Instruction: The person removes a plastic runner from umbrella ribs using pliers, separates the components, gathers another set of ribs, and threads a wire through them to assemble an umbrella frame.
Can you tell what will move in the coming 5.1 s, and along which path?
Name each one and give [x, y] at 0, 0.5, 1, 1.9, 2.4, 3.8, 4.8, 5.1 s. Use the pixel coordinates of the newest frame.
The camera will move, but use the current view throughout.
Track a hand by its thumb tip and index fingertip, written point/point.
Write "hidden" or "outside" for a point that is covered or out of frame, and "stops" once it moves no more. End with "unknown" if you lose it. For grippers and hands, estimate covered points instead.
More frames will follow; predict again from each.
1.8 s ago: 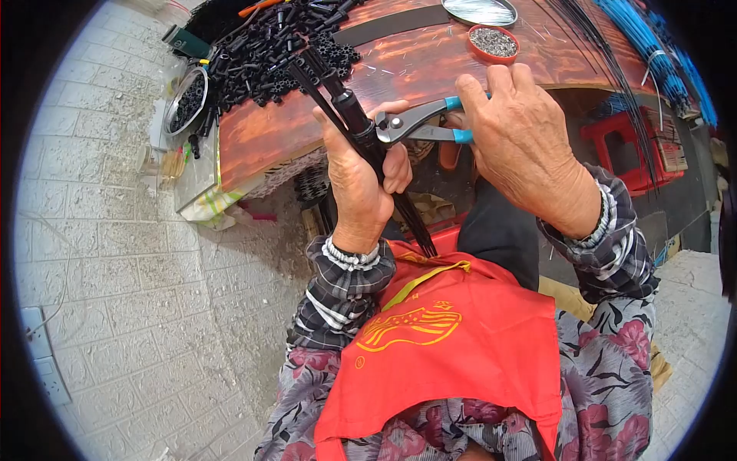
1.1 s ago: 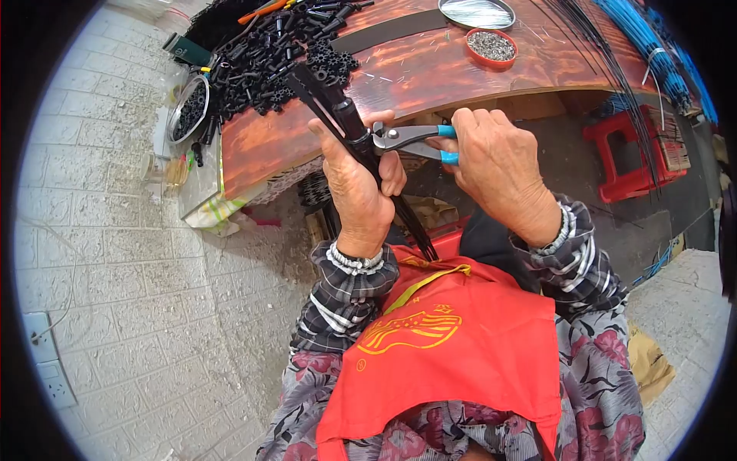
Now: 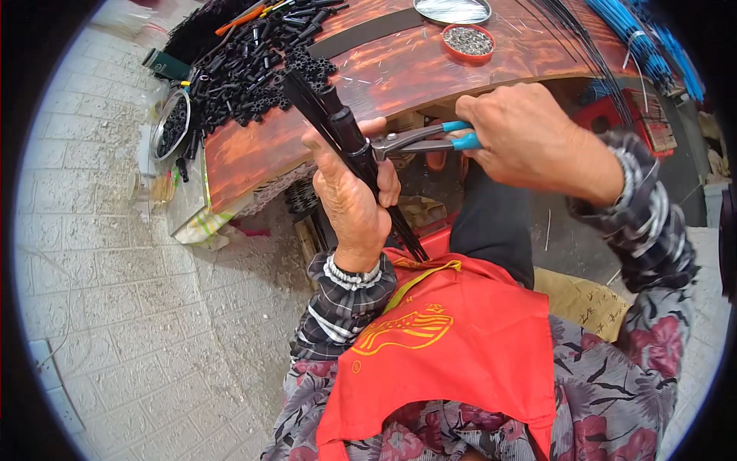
blue-handled pliers: [428, 139] [462, 143] [456, 20] [451, 3] outside outside [405, 66] [396, 68]
bundle of black umbrella ribs: [363, 165] [371, 166] [360, 150] [358, 141] [365, 143] hidden [360, 165] [358, 164]
left hand: [298, 143]/[384, 127] [312, 135]/[389, 119] [300, 121]/[379, 114] [305, 114]/[381, 111] [307, 113]/[382, 112] unknown
right hand: [468, 142]/[486, 122] [483, 156]/[497, 149] [484, 40]/[482, 31] [477, 36]/[473, 31] [480, 24]/[476, 15] [477, 31]/[475, 23] [375, 132]/[369, 127] [376, 132]/[363, 127]

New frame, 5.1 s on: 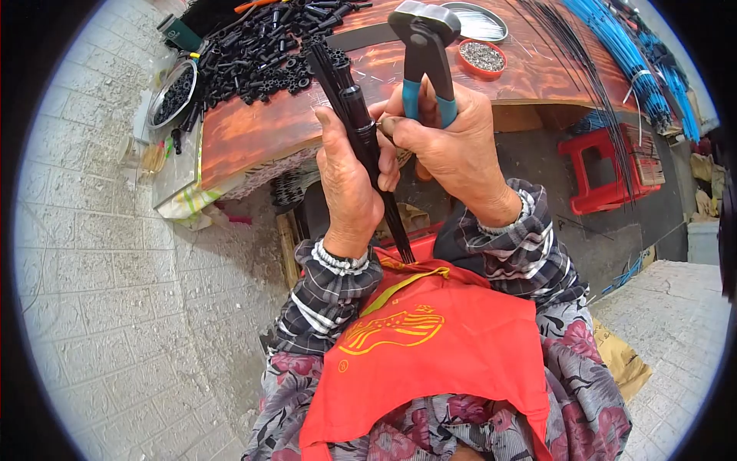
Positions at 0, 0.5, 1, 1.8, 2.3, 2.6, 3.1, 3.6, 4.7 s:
blue-handled pliers: [426, 65] [438, 60] [450, 79] [423, 138] [412, 134] [405, 132] [413, 134] [420, 136] [429, 128]
left hand: [312, 115]/[388, 112] [314, 114]/[389, 113] [310, 110]/[394, 103] [309, 111]/[392, 107] [298, 112]/[395, 113] [308, 111]/[388, 110] [307, 111]/[394, 114] [320, 108]/[404, 114] [317, 106]/[409, 113]
right hand: [395, 122]/[383, 115] [397, 118]/[391, 111] [391, 126]/[389, 119] [449, 151]/[459, 136] [464, 153]/[452, 122] [456, 148]/[442, 112] [458, 136]/[466, 118] [464, 142]/[484, 123] [474, 124]/[491, 112]

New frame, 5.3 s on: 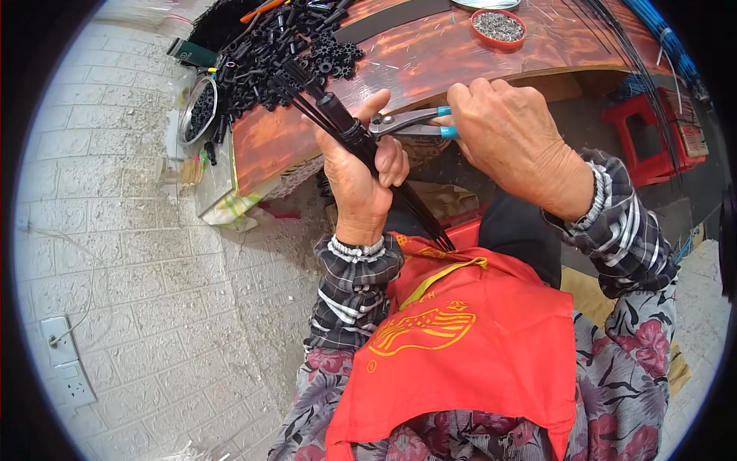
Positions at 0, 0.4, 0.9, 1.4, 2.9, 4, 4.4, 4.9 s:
blue-handled pliers: [417, 123] [411, 122] [402, 119] [427, 44] [441, 58] stops
bundle of black umbrella ribs: [371, 156] [368, 158] [363, 155] [329, 171] [235, 281] [309, 203] [322, 167] [277, 207]
left hand: [301, 121]/[390, 97] [306, 120]/[388, 97] [302, 119]/[378, 99] [239, 141]/[310, 98] [120, 290]/[112, 251] [152, 173]/[198, 112] [169, 148]/[201, 104] [161, 239]/[176, 198]
right hand: [452, 120]/[471, 109] [449, 117]/[470, 106] [451, 118]/[458, 109] [434, 57]/[447, 48] [532, 357]/[540, 315] [532, 274]/[523, 256] [536, 252]/[527, 245] [432, 174]/[432, 174]

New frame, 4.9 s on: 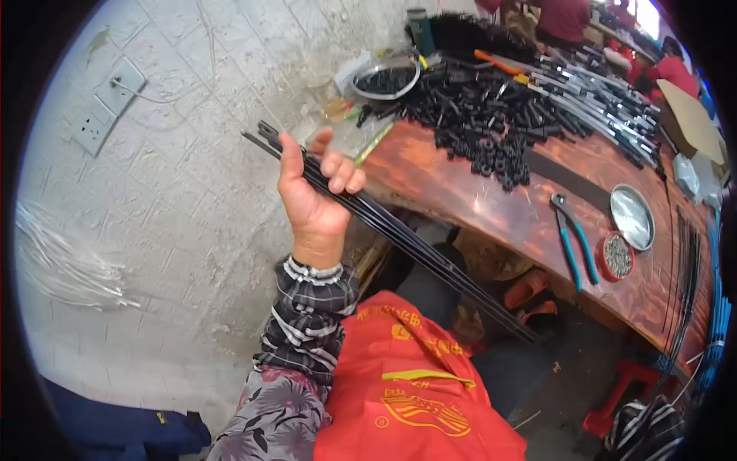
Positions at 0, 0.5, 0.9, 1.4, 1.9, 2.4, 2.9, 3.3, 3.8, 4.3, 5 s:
bundle of black umbrella ribs: [386, 225] [455, 235] [532, 325] [496, 250] [506, 247] [526, 246] [522, 248] [521, 259] [515, 256] [498, 252] [488, 252]
thin metal wire: hidden hidden hidden hidden [539, 149] [566, 156] [558, 147] [563, 162] [562, 158] [535, 161] [539, 159]
left hand: [285, 142]/[331, 133] [313, 130]/[346, 128] [432, 241]/[471, 280] [515, 199]/[529, 182] [534, 198]/[541, 180] [538, 155]/[554, 173] [546, 145]/[552, 163] [548, 152]/[559, 173] [543, 154]/[549, 167] [519, 176]/[520, 177] [516, 160]/[522, 168]
right hand: [501, 322]/[500, 321] [453, 361]/[454, 353] [510, 362]/[519, 324] [457, 292]/[470, 293] [558, 196]/[558, 192] [538, 189]/[547, 191] [580, 190]/[585, 175] [584, 175]/[577, 153] [542, 214]/[552, 191] [515, 203]/[531, 194] [506, 197]/[523, 204]

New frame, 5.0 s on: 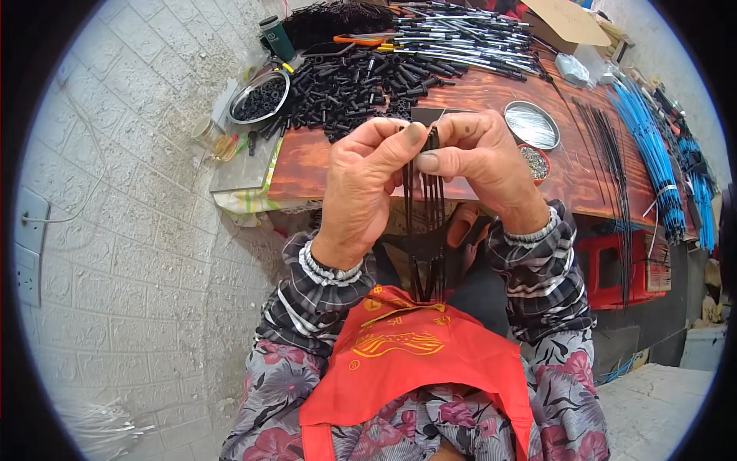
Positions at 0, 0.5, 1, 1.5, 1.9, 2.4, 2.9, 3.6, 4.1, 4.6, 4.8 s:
bundle of black umbrella ribs: [425, 213] [425, 214] [425, 205] [433, 198] [450, 187] [458, 184] [451, 204] [425, 206] [426, 206] [432, 202] [437, 201]
black plastic notched hub: hidden hidden hidden hidden hidden [403, 147] [384, 92] [411, 101] [416, 103] [420, 108] [421, 106]
thin metal wire: [435, 121] [434, 128] [432, 121] [443, 111] [457, 104] [466, 106] [459, 119] [413, 114] [428, 112] [440, 109] [442, 109]
left hand: [417, 131]/[423, 134] [390, 127]/[403, 126] [394, 122]/[399, 121] [427, 116]/[427, 111] [395, 153]/[394, 144] [408, 153]/[405, 143] [371, 96]/[384, 91] [396, 91]/[406, 82] [400, 95]/[409, 90] [414, 113]/[422, 97] [414, 114]/[423, 95]
right hand: [420, 163]/[435, 162] [413, 160]/[433, 158] [415, 146]/[436, 154] [429, 138]/[422, 129] [460, 125]/[449, 114] [467, 128]/[455, 116] [460, 145]/[448, 130] [414, 141]/[408, 137] [413, 141]/[415, 138] [416, 143]/[440, 151] [417, 145]/[446, 156]

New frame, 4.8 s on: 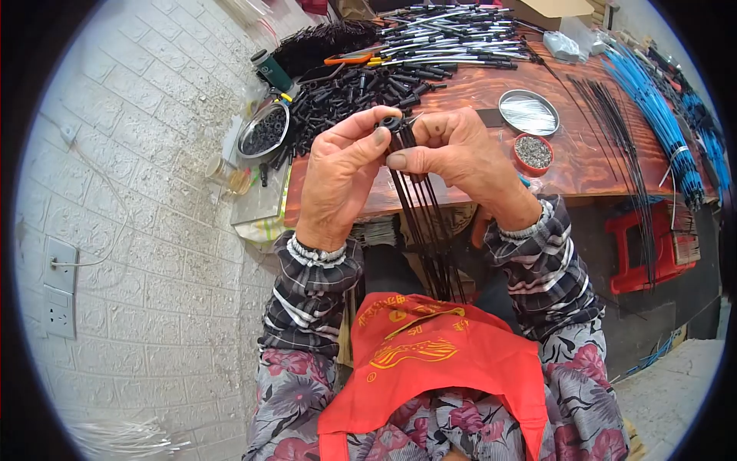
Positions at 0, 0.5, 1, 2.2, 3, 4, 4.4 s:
bundle of black umbrella ribs: [423, 211] [422, 216] [422, 226] [430, 208] [435, 208] [431, 205] [433, 218]
black plastic notched hub: [391, 122] [388, 130] [385, 146] [423, 117] [435, 117] [424, 119] [427, 155]
thin metal wire: [412, 120] [409, 124] [406, 139] hidden hidden [406, 134] [445, 169]
left hand: [384, 132]/[393, 110] [376, 138]/[390, 115] [371, 160]/[404, 133] [392, 138]/[396, 116] [426, 137]/[429, 125] [431, 133]/[429, 105] [439, 171]/[450, 162]
right hand: [394, 160]/[425, 165] [399, 154]/[413, 170] [398, 172]/[416, 177] [423, 148]/[427, 147] [439, 142]/[434, 149] [434, 184]/[420, 193] [425, 223]/[421, 221]

